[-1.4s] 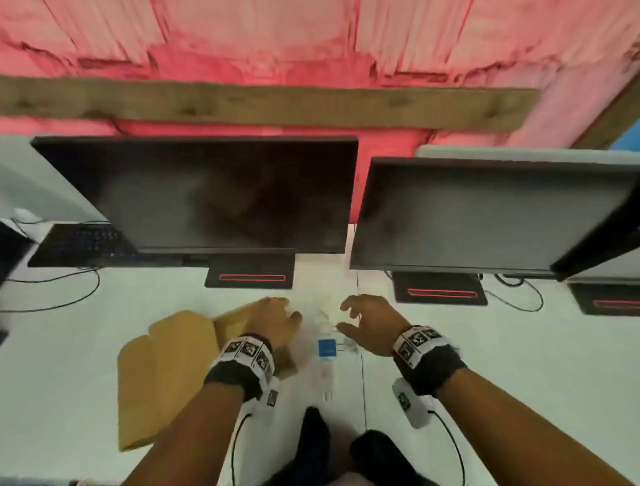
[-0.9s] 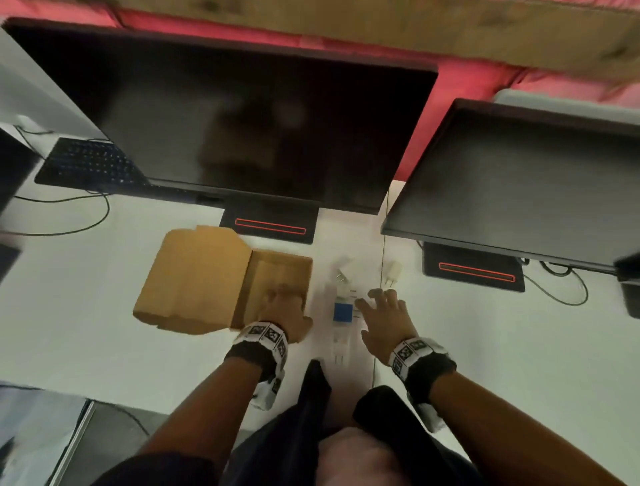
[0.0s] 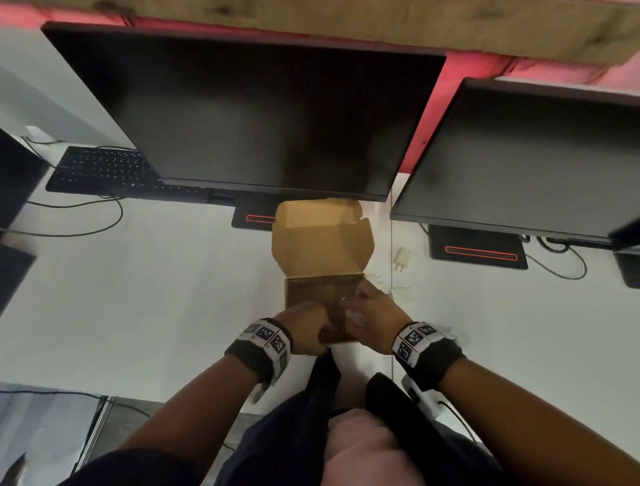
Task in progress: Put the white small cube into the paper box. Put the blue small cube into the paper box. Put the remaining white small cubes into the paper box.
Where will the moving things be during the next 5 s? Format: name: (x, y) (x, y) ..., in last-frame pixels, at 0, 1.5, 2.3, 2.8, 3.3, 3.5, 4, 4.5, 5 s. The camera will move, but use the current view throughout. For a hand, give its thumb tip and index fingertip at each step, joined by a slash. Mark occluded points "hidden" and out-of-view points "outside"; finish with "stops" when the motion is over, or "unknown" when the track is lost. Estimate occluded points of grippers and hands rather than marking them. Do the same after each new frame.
white cube charger: (402, 295) (403, 300) (310, 290) (308, 284) stops
blue cube charger: (367, 294) (367, 294) (367, 294) (372, 297) (376, 300) (379, 286) (321, 283) (320, 277) (322, 276)
left hand: (323, 346)/(318, 342) (294, 292)/(292, 288) (292, 295)/(296, 288) (305, 288)/(297, 285) (303, 289)/(295, 281) (303, 289)/(294, 281) (305, 286)/(296, 282) stops
right hand: (348, 322)/(343, 313) (401, 308)/(400, 291) (320, 304)/(311, 294) (330, 296)/(320, 273) (379, 314)/(382, 306) (379, 300)/(389, 294) (323, 289)/(327, 288) (332, 283)/(326, 279) (371, 268)/(363, 248)

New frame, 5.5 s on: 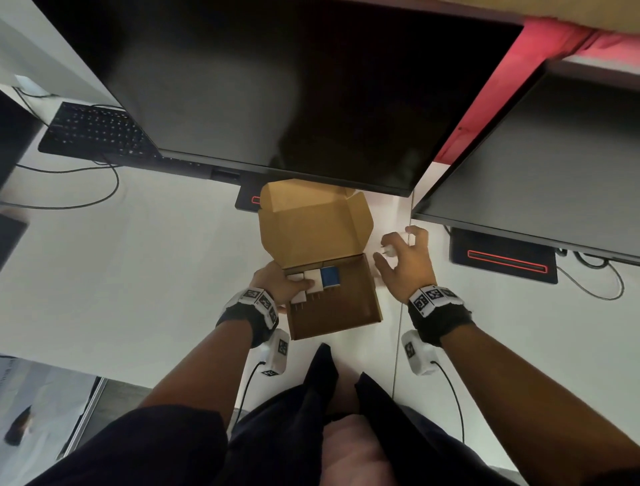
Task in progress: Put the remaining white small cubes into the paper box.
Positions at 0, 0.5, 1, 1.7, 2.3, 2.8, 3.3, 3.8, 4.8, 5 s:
white cube charger: (390, 250) (341, 274) (341, 267) (343, 277) stops
small white cube charger: (382, 282) (382, 282) (382, 282) (382, 282) (384, 269) (319, 308) (303, 316) (300, 324) stops
white cube charger with dark logo: (463, 350) (463, 350) (463, 350) (463, 350) (463, 350) (463, 350) (463, 350) (424, 334) (341, 298) (322, 308)
left hand: (313, 280)/(300, 270) (314, 282)/(300, 272) (315, 283)/(298, 273) (313, 283)/(300, 274) (293, 292)/(295, 278) (296, 289)/(296, 276) (292, 286)/(295, 277) (293, 285)/(295, 276) (297, 285)/(297, 277) (298, 286)/(297, 277)
right hand: (379, 256)/(381, 244) (347, 297)/(339, 280) (352, 291)/(349, 285) (386, 310)/(393, 277) (388, 277)/(383, 259) (325, 319)/(311, 304) (315, 319)/(299, 305) (366, 283)/(363, 276) (337, 309)/(335, 289) (318, 314)/(328, 297)

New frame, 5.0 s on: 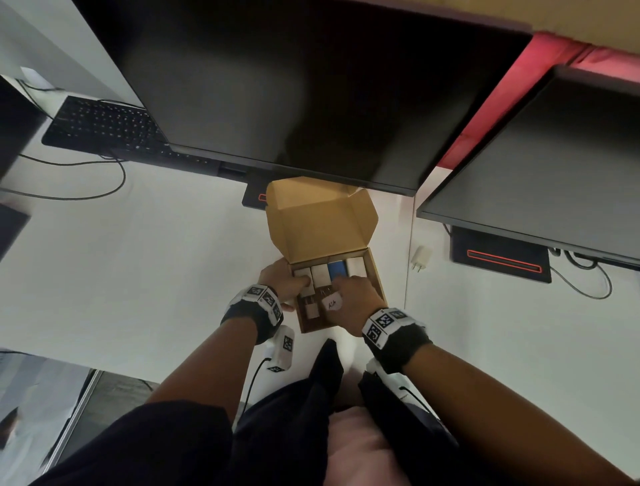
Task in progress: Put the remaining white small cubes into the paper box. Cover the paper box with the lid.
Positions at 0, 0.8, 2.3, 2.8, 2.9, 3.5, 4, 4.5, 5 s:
brown cardboard box with hinged lid: (327, 258) (328, 257) (329, 258) (327, 258) (327, 259) (323, 279) (329, 298) (335, 342) (339, 340)
white cube charger: (304, 282) (305, 281) (305, 281) (305, 283) (301, 302) (301, 302) (301, 302) hidden hidden
white cube charger with dark logo: (332, 302) (326, 314) (326, 314) (326, 314) (326, 314) (326, 314) (326, 314) hidden hidden
off-white cube charger: (421, 258) (404, 258) (344, 300) (344, 298) (342, 319) (342, 319) (342, 319) hidden hidden
left hand: (306, 282)/(304, 273) (310, 281)/(305, 273) (311, 279)/(307, 273) (311, 283)/(306, 277) (312, 274)/(303, 268) (282, 250)/(284, 259) (233, 258)/(273, 274) (291, 320)/(290, 323) (299, 338)/(292, 318)
right hand: (326, 308)/(335, 292) (398, 259)/(399, 252) (344, 299)/(345, 288) (350, 296)/(349, 288) (351, 284)/(356, 279) (366, 229)/(359, 242) (413, 239)/(378, 274) (376, 312)/(374, 320) (372, 356)/(381, 353)

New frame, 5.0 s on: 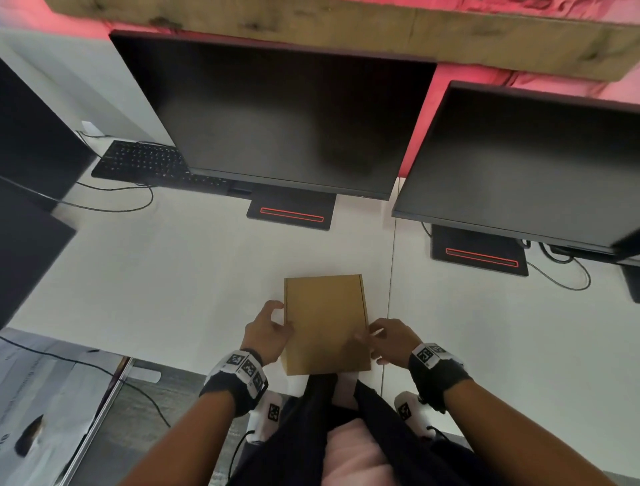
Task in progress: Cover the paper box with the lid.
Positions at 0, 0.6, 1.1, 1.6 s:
brown cardboard box with hinged lid: (326, 324) (357, 299) (365, 277) (380, 257)
left hand: (290, 322)/(286, 307) (329, 292)/(321, 289) (336, 275)/(329, 274) (353, 264)/(346, 264)
right hand: (354, 335)/(365, 337) (388, 333)/(392, 330) (395, 306)/(408, 274) (378, 298)/(379, 266)

